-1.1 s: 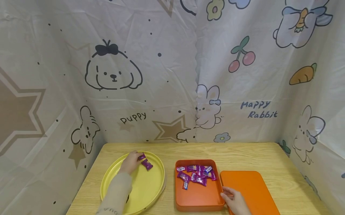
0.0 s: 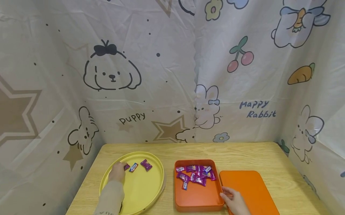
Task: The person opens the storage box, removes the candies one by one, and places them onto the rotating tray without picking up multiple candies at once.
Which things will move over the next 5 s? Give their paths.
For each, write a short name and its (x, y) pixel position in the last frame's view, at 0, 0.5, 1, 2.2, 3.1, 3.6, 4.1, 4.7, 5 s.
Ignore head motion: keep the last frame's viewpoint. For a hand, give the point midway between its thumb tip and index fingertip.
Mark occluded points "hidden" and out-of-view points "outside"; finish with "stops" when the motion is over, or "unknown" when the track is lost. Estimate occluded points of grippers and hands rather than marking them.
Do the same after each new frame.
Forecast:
large purple wrapped candy: (199, 181) (199, 181) (199, 181) (199, 181) (203, 182) (203, 181) (205, 178) (191, 163) (174, 158)
left hand: (123, 164) (124, 164) (145, 148) (200, 174) (200, 178) (198, 178) (201, 176) (186, 162) (171, 157)

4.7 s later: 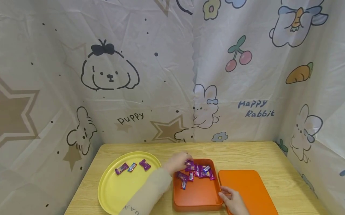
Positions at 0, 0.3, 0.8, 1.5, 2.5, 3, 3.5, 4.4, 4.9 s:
large purple wrapped candy: (189, 163) (173, 158) (153, 164) (153, 172) (154, 172) (152, 173) stops
left hand: (185, 162) (170, 157) (151, 163) (150, 171) (150, 170) (161, 159) (180, 164) (184, 174) unknown

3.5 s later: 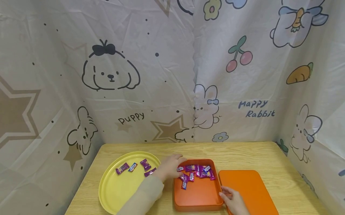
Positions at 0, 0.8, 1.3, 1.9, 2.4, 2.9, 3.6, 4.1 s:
large purple wrapped candy: (184, 177) hidden hidden hidden hidden hidden (167, 155) (145, 161)
left hand: (181, 164) (185, 174) unknown

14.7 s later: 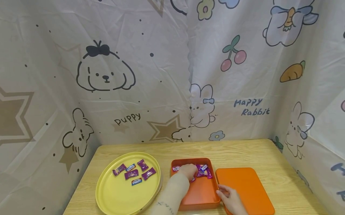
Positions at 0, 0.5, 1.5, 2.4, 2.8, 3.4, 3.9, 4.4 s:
small pink wrapped candy: (193, 179) hidden hidden (193, 161) (173, 153) (133, 165) hidden hidden
left hand: (189, 174) (191, 173) (191, 174) (187, 160) (170, 154) (133, 164) unknown

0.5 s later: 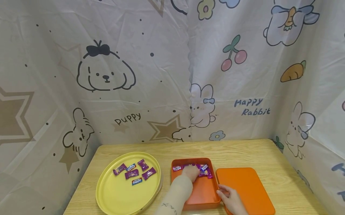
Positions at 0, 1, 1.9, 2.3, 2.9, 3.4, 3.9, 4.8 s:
small pink wrapped candy: hidden hidden (193, 161) (173, 153) (133, 165) hidden hidden hidden
left hand: (191, 172) (191, 174) (187, 160) (170, 154) (133, 164) unknown

